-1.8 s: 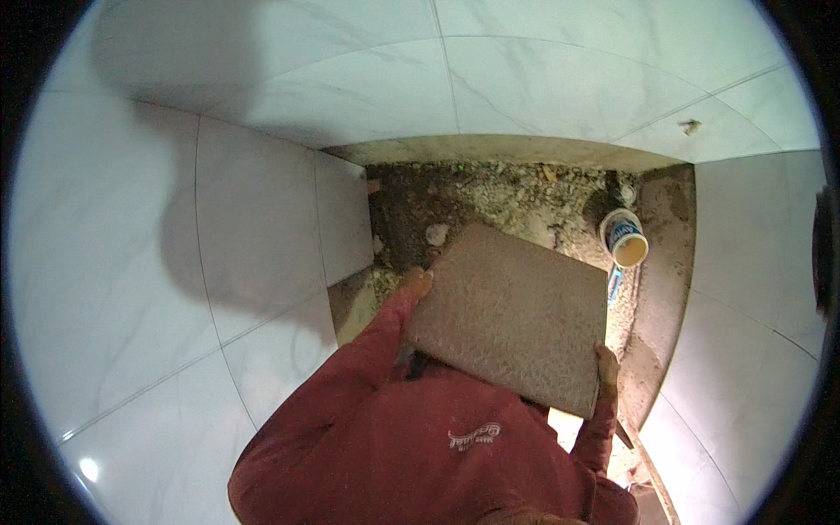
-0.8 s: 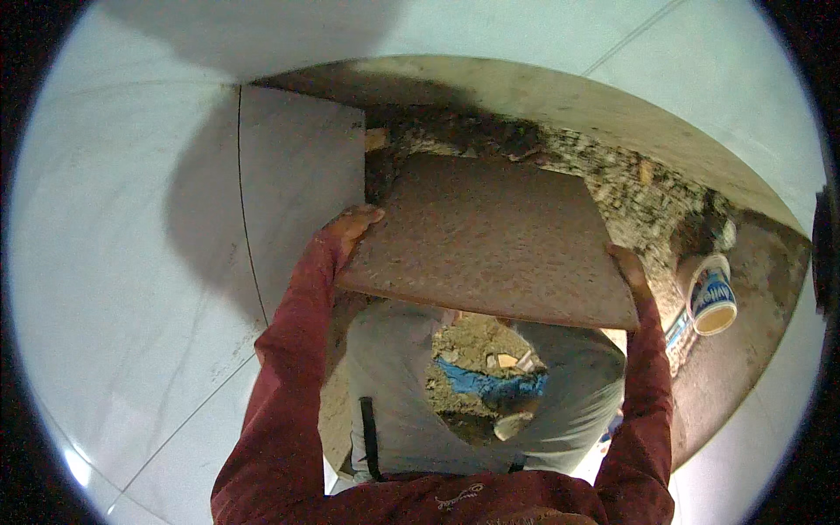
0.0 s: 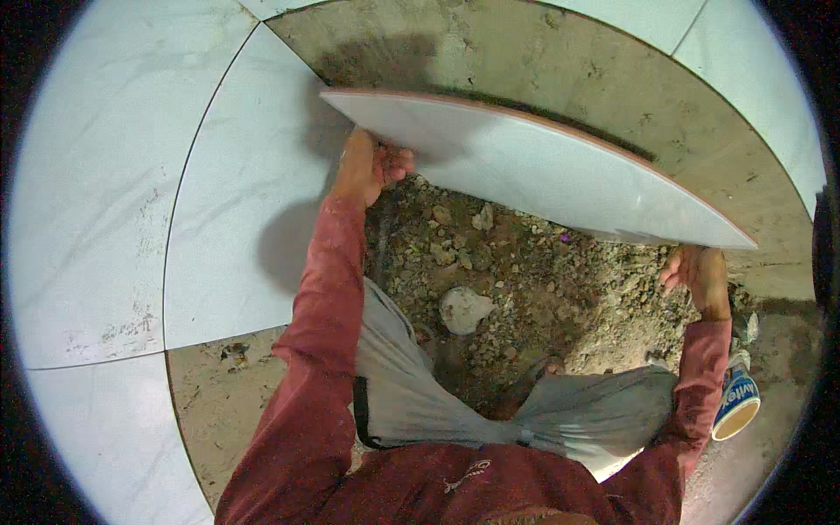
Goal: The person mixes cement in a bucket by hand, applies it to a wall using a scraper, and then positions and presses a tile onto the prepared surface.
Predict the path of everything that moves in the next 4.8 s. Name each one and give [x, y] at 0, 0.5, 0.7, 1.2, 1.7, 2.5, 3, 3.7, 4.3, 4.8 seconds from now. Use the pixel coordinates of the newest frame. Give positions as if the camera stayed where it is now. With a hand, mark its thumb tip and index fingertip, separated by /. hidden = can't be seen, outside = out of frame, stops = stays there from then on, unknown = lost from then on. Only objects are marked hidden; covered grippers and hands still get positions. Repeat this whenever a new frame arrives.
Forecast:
large white marble-look tile: [532, 171] [524, 145] [518, 144] [539, 153] [528, 151] [467, 81] [458, 75] [472, 75] [466, 86] [468, 88]
left hand: [368, 121]/[399, 135] [378, 99]/[405, 110] [372, 115]/[395, 120] [521, 212]/[543, 225] [519, 209]/[539, 213] [493, 171]/[502, 178] [484, 165]/[495, 169] [471, 160]/[482, 181] [458, 164]/[477, 170] [456, 166]/[474, 174]
right hand: [712, 224]/[676, 241] [707, 170]/[727, 156] [663, 145]/[682, 115] [583, 148]/[611, 124] [552, 152]/[578, 133] [424, 28]/[452, 1] [434, 29]/outside [631, 100]/[639, 123] [624, 98]/[633, 113] [618, 92]/[621, 106]

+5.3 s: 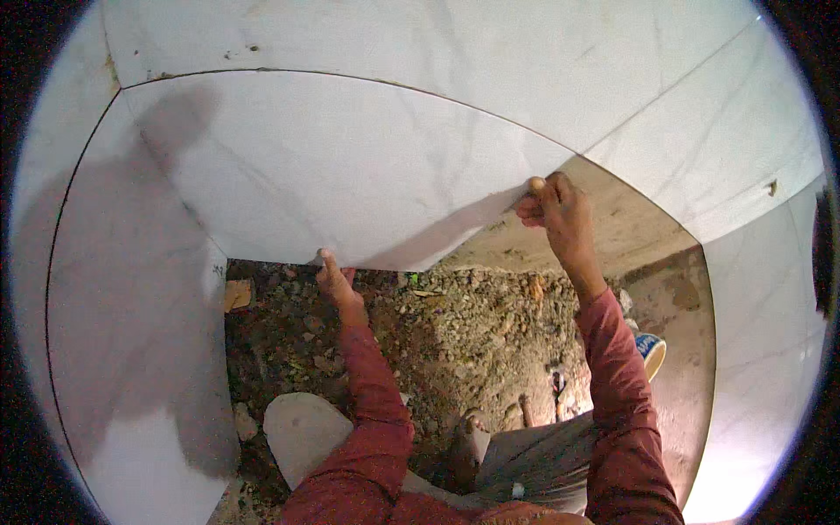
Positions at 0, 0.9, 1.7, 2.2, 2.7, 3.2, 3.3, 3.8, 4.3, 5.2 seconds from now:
large white marble-look tile: [341, 168] [353, 153] [351, 145] [357, 141] [361, 141] [384, 148] [387, 151] [370, 139] [367, 138] [379, 150]
left hand: [324, 254]/[334, 255] [336, 256]/[344, 259] [323, 259]/[337, 261] [326, 259]/[338, 259] [322, 253]/[340, 261] [336, 259]/[334, 263] [335, 259]/[334, 263] [334, 259]/[334, 263] [346, 255]/[345, 259] [348, 244]/[346, 249]
right hand: [539, 179]/[533, 193] [550, 183]/[550, 190] [549, 188]/[546, 196] [549, 191]/[547, 199] [547, 193]/[544, 202] [542, 193]/[540, 198] [541, 193]/[539, 196] [537, 197]/[542, 201] [548, 195]/[550, 207] [548, 185]/[550, 195]

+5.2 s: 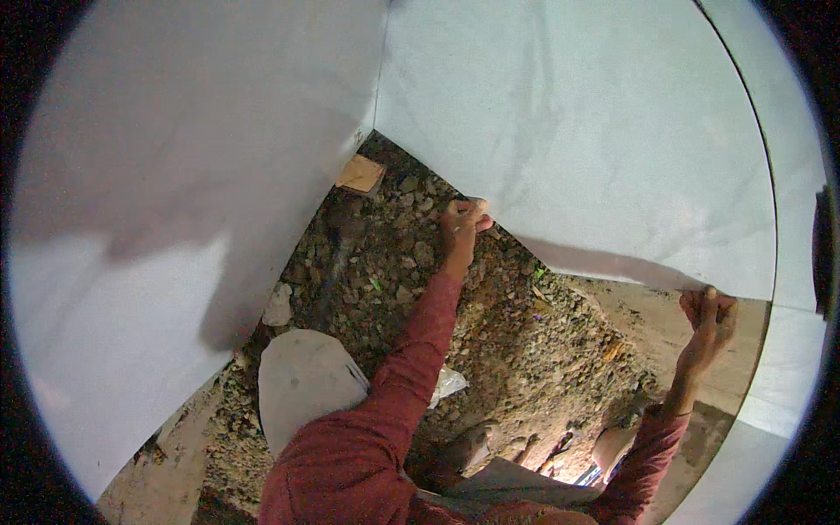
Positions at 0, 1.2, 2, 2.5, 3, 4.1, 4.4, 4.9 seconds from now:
large white marble-look tile: [577, 131] [580, 167] [631, 282] [623, 397] [615, 399] [680, 414] [675, 405] [669, 391]
metal scraper with dark handle: hidden hidden hidden hidden hidden [588, 479] [588, 479] [551, 462]
left hand: [480, 202]/[472, 205] [459, 200]/[454, 204] [545, 328]/[555, 321] [562, 416]/[556, 429] [653, 475]/[685, 462] [677, 396]/[676, 373] [690, 386]/[687, 361] [699, 356]/[686, 335]
right hand: [716, 290]/[708, 298] [724, 297]/[719, 275] [708, 485]/[707, 478] outside/[672, 524] [675, 500]/[683, 496] [727, 441]/[729, 428] [710, 438]/[714, 433] [549, 484]/[557, 478]

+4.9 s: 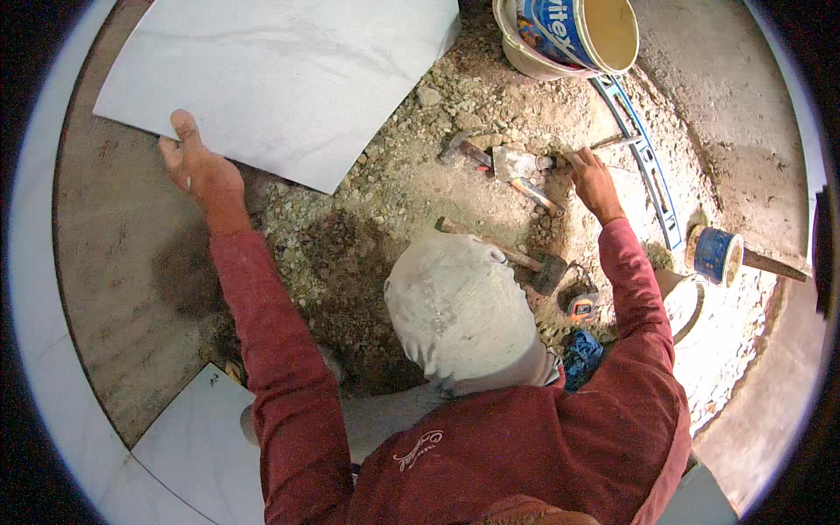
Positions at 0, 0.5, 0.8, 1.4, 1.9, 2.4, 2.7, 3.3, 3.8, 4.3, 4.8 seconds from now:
large white marble-look tile: [289, 72] [282, 123] stops
metal scraper with dark handle: [532, 163] [530, 155] [310, 205] [188, 330] [194, 344] [203, 367] [195, 372] [197, 374] [189, 379] [195, 368] [199, 366]
left hand: [181, 111]/[192, 114] [263, 322]/[263, 316] [375, 379]/[358, 356] [336, 432]/[313, 411] [318, 443]/[298, 421] [322, 445]/[302, 420] [326, 452]/[304, 422] [326, 441]/[300, 420] [318, 445]/[299, 422] [324, 448]/[310, 426] [327, 448]/[306, 422]
right hand: [572, 170]/[568, 153] [566, 161]/[571, 150] [382, 164]/[364, 139] [201, 302]/[193, 293] [202, 328]/[199, 318] [204, 357]/[199, 350] [201, 361]/[198, 353] [204, 368]/[201, 358] [198, 372]/[194, 363] [199, 359]/[194, 351] [211, 363]/[207, 355]

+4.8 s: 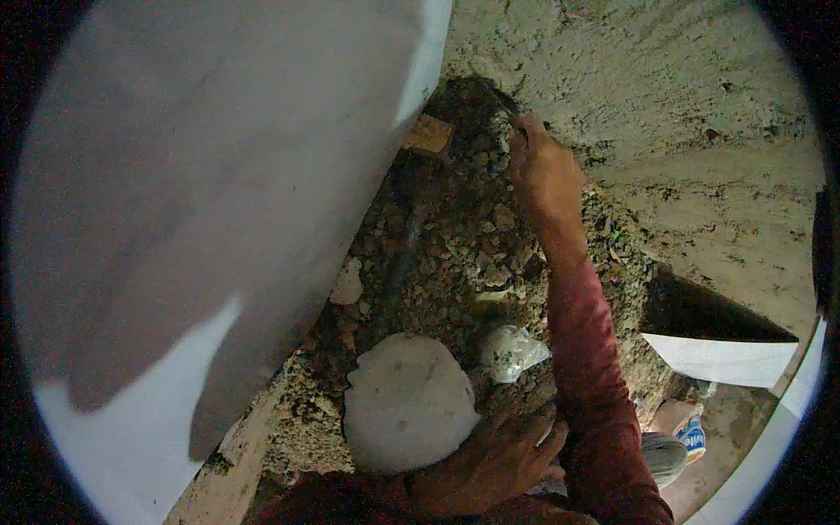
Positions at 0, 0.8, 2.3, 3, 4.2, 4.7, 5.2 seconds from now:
metal scraper with dark handle: [505, 102] [508, 112] [716, 269] [784, 232] [779, 199] [784, 213] [738, 39]
left hand: [547, 478]/[555, 430] [552, 468]/[561, 418] [547, 459]/[548, 417] [553, 458]/[556, 414] [555, 452]/[550, 421] [562, 455]/[561, 419] [558, 463]/[558, 431]
right hand: [521, 144]/[527, 133] [522, 142]/[528, 137] [732, 286]/[721, 271] [801, 300]/[794, 277] [799, 291]/[787, 263] [794, 302]/[785, 273] unknown

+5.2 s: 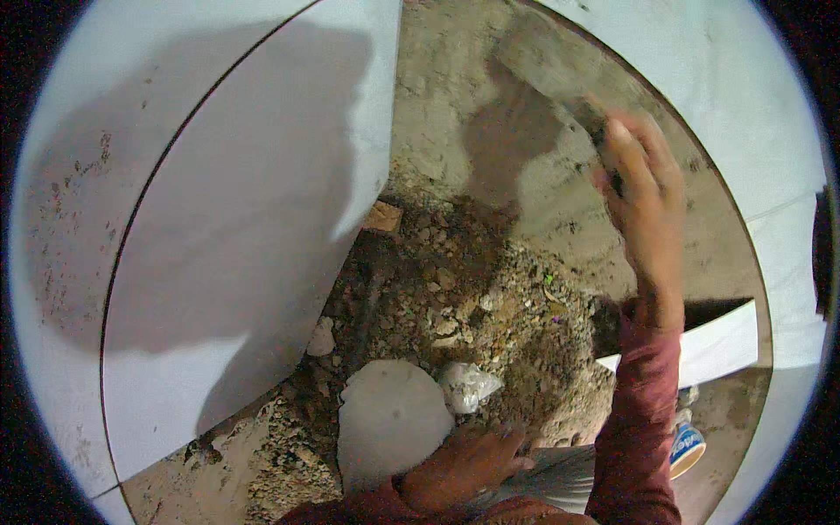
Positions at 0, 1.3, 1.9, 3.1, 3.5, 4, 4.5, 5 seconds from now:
metal scraper with dark handle: [558, 79] [454, 35] [698, 205] [626, 504] [596, 515] stops
blue and white Avitex bucket: [686, 449] [686, 449] [686, 449] [686, 449] [686, 449] [689, 448] [696, 498] [664, 491]
left hand: [526, 466]/[520, 439] [519, 468]/[515, 432] [503, 468]/[499, 431] [490, 419]/[479, 401] [643, 391]/[611, 367] [800, 307]/[789, 246] [769, 338]/[760, 307] [750, 346]/[740, 323]
right hand: [607, 104]/[590, 105] [512, 77]/[515, 77] [709, 296]/[715, 258] [614, 514]/[615, 519] [650, 485]/[643, 483] [673, 463]/[672, 461] [678, 510]/[678, 505] [636, 500]/[634, 502]

